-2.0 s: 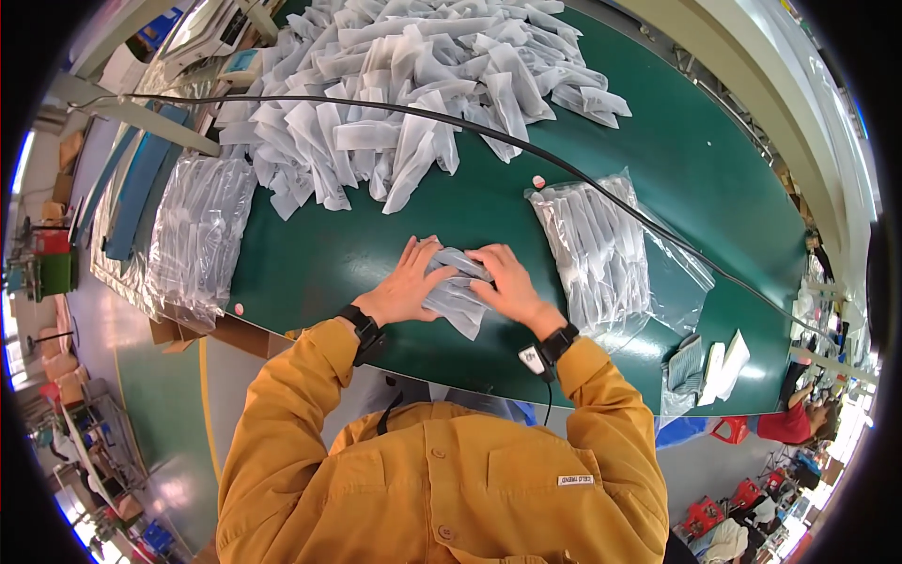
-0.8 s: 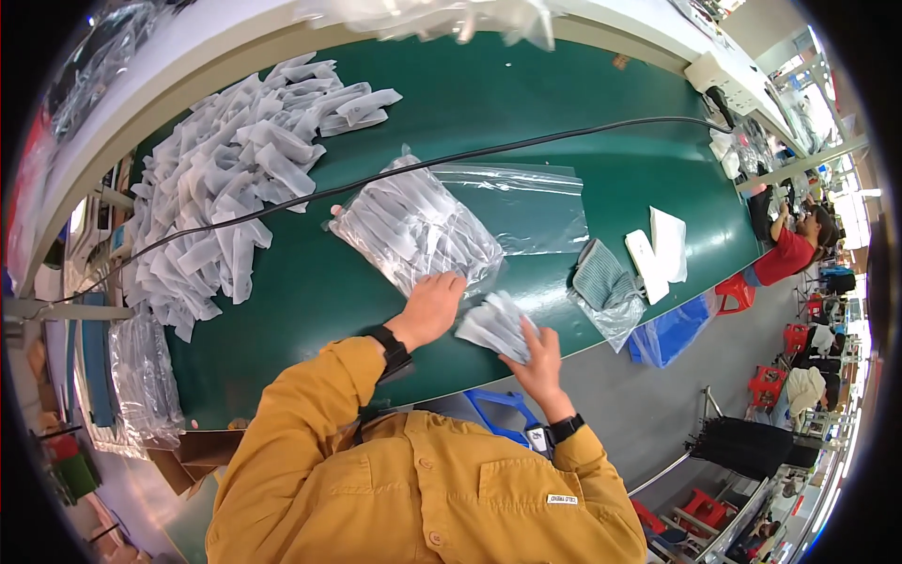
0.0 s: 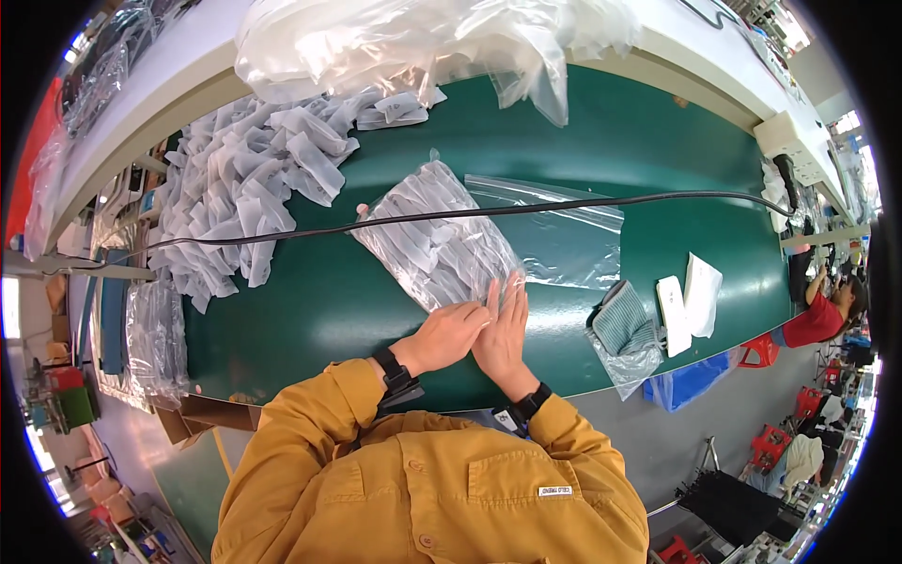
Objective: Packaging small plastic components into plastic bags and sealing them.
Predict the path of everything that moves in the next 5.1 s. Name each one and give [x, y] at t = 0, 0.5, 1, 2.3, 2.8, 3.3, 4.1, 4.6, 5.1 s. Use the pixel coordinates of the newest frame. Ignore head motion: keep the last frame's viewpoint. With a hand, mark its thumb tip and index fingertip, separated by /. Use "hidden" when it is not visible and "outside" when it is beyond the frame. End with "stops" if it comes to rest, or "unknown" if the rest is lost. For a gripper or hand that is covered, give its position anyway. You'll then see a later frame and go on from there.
bundle of white sleeved parts: hidden hidden [301, 258] [280, 323] [294, 344] [311, 351] [304, 333] [317, 330] [320, 320]
white sleeved part: hidden hidden hidden [267, 307] [271, 314] [287, 294] hidden hidden hidden
white sleeved part: hidden hidden hidden hidden hidden hidden hidden [287, 208] [321, 207]
left hand: [482, 327]/[483, 321] [366, 253]/[357, 235] [290, 249]/[280, 234] [266, 325]/[265, 312] [271, 344]/[262, 339] [303, 351]/[301, 342] [296, 340]/[297, 326] [301, 343]/[301, 318] [313, 346]/[310, 308]
right hand: [476, 315]/[502, 279] [544, 305]/[558, 283] [331, 269]/[322, 249] [294, 341]/[293, 328] [322, 351]/[327, 342] [327, 289]/[319, 278] [309, 307]/[304, 296] [321, 302]/[319, 293] [350, 221]/[352, 216]

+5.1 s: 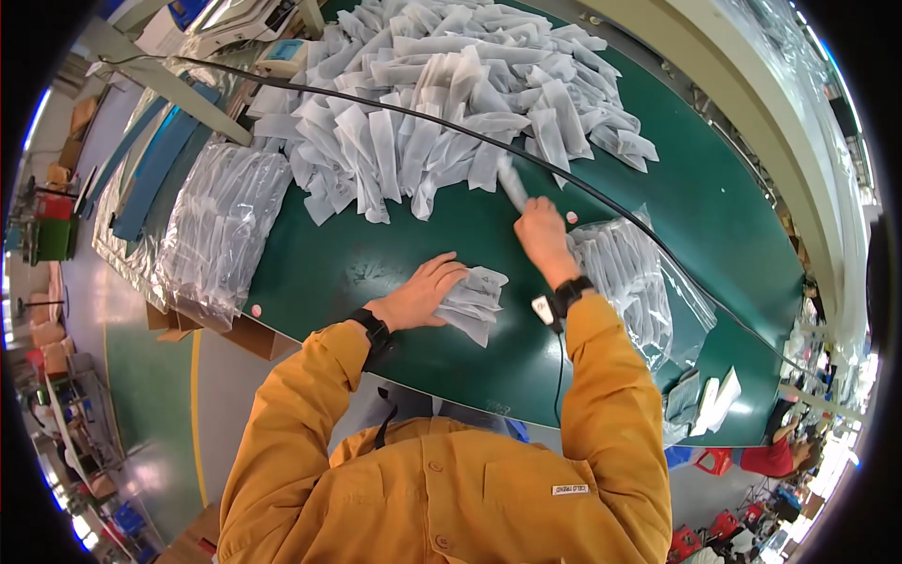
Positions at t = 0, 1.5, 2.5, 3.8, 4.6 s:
clear bag filled with sleeved parts: [624, 282] [622, 288] [598, 274] [589, 273] [584, 269]
bundle of white sleeved parts: [469, 300] [632, 418] [607, 321] hidden hidden
left hand: [442, 321]/[467, 284] [613, 385]/[628, 365] [605, 368]/[610, 366] [594, 342]/[615, 304] [558, 342]/[567, 339]
right hand: [530, 213]/[535, 210] [612, 448]/[626, 420] [564, 320]/[599, 298] [598, 341]/[600, 345] [566, 329]/[567, 337]

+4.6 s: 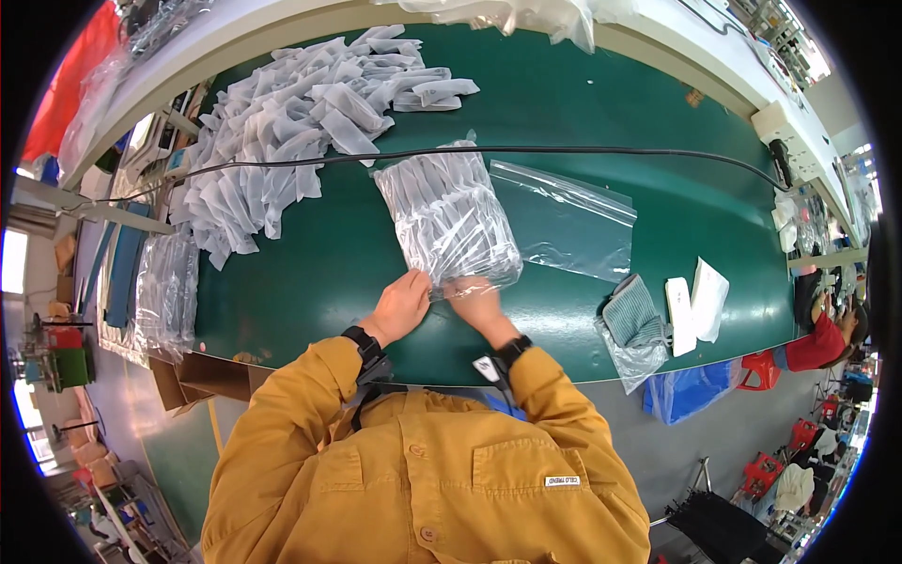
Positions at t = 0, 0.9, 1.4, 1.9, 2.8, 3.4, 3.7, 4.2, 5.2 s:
clear bag filled with sleeved parts: [448, 221] [443, 215] [452, 212] [394, 285] [145, 292] [149, 287] [152, 290] [150, 289] [160, 283]
left hand: [422, 295]/[425, 288] [430, 285]/[422, 294] [428, 279]/[421, 286] [319, 284]/[286, 298] [137, 319]/[137, 331] [146, 328]/[147, 339] [141, 321]/[143, 329] [146, 315]/[153, 317] [143, 342]/[147, 345]
right hand: [447, 284]/[456, 292] [520, 250]/[525, 247] [532, 249]/[531, 238] [527, 252]/[500, 241] [171, 324]/[164, 329] [182, 331]/[168, 331] [185, 349]/[171, 344] [139, 297]/[128, 287] [295, 222]/[297, 217]

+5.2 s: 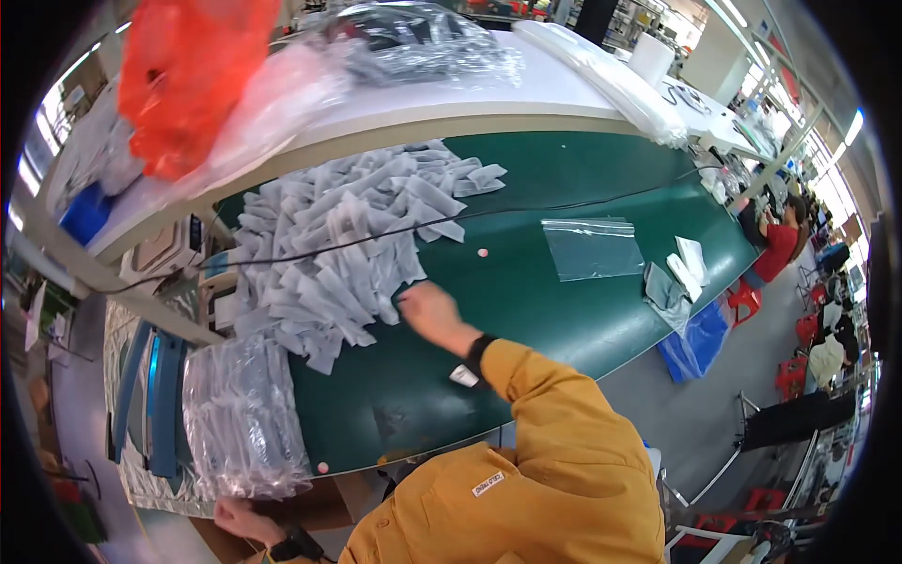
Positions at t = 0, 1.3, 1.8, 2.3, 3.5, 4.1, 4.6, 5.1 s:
clear plastic bag: [592, 248] [590, 263] [587, 298] [584, 305] [586, 297] [578, 289] [587, 273] [576, 267]
left hand: [218, 496]/[223, 498] [593, 297]/[603, 272] [588, 327]/[602, 315] [584, 339]/[593, 329] [593, 333]/[608, 311] [550, 287]/[555, 293] [569, 279]/[568, 278] [579, 305]/[589, 288]
right hand: [408, 307]/[408, 302] [598, 286]/[598, 294] [657, 297]/[664, 296] [676, 331]/[681, 333] [615, 310]/[616, 316] [593, 303]/[606, 306] [589, 316]/[589, 298] [560, 294]/[557, 271]

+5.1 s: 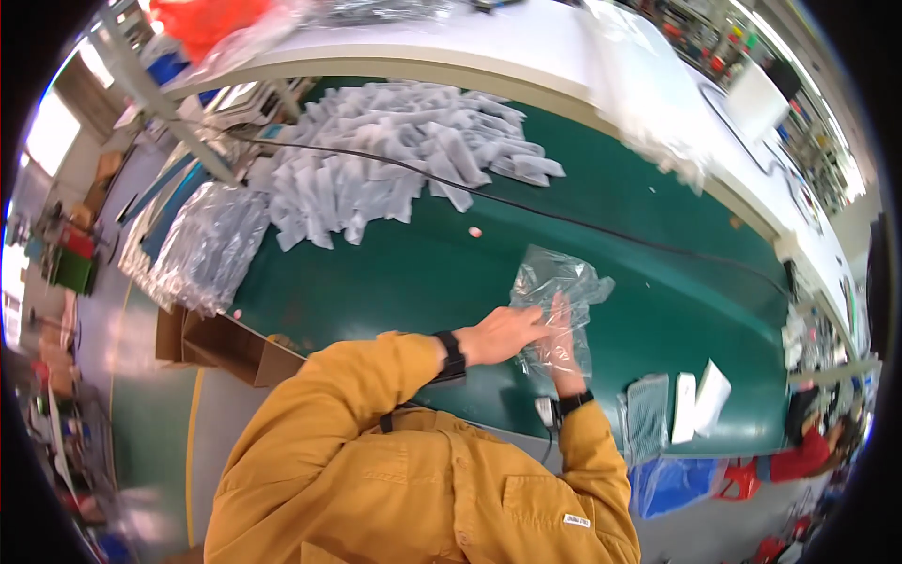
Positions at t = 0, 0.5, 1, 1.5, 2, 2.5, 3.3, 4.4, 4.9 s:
clear plastic bag: [555, 307] [491, 276] stops
bundle of white sleeved parts: hidden hidden hidden [361, 261] [342, 284] [361, 316] [401, 366] [395, 363] [381, 360]
white sleeved part: hidden hidden hidden hidden hidden hidden [351, 304] [333, 331] [355, 327]
left hand: [526, 345]/[549, 335] [389, 265]/[377, 239] [375, 241]/[362, 202] [337, 285]/[352, 251] [318, 307]/[327, 276] [358, 337]/[352, 307] [387, 379]/[392, 366] [390, 377]/[383, 353] [371, 374]/[366, 350]
right hand: [535, 327]/[546, 302] [462, 338]/[461, 310] [402, 188]/[413, 162] [367, 259]/[381, 234] [360, 278]/[364, 260] [375, 289]/[376, 286] [414, 346]/[426, 343] [338, 318]/[326, 313] [390, 328]/[382, 324]

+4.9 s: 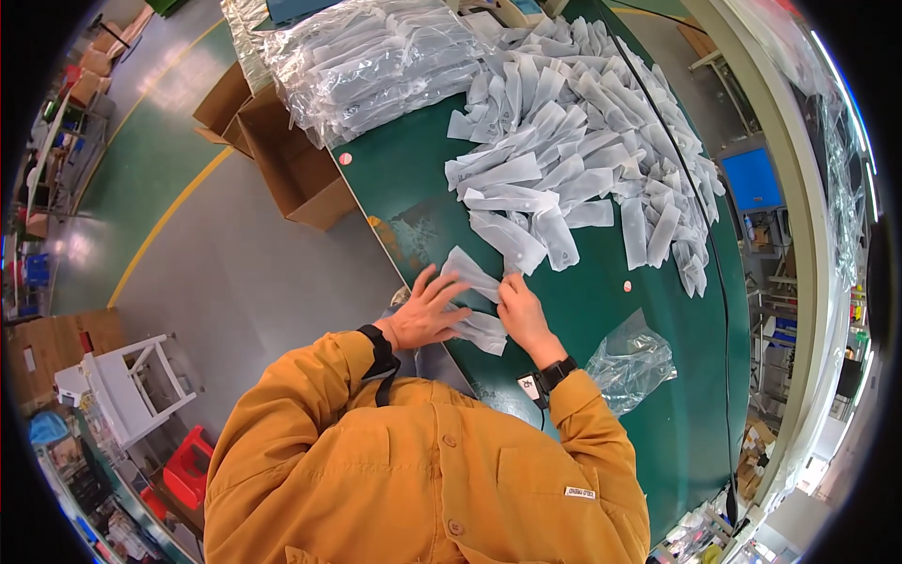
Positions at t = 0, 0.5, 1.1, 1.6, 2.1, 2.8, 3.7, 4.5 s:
clear plastic bag: [630, 362] [630, 362] [630, 362] [630, 362] [630, 362] [630, 362] [630, 362] [640, 395]
bundle of white sleeved parts: [476, 330] [478, 318] [476, 316] [481, 335] [481, 331] [484, 326] [468, 313] [548, 435]
white sleeved part: hidden hidden [510, 245] [484, 257] [491, 287] hidden hidden hidden
left hand: [453, 331]/[471, 311] [451, 328]/[474, 305] [452, 328]/[473, 299] [455, 346]/[486, 308] [451, 345]/[485, 308] [451, 339]/[484, 306] [453, 328]/[477, 299] [571, 391]/[583, 388]
right hand: [501, 300]/[498, 292] [517, 267]/[523, 259] [513, 294]/[509, 285] [514, 246]/[514, 243] [520, 305]/[526, 298] [530, 320]/[533, 315] [451, 341]/[482, 296] [526, 442]/[568, 443]

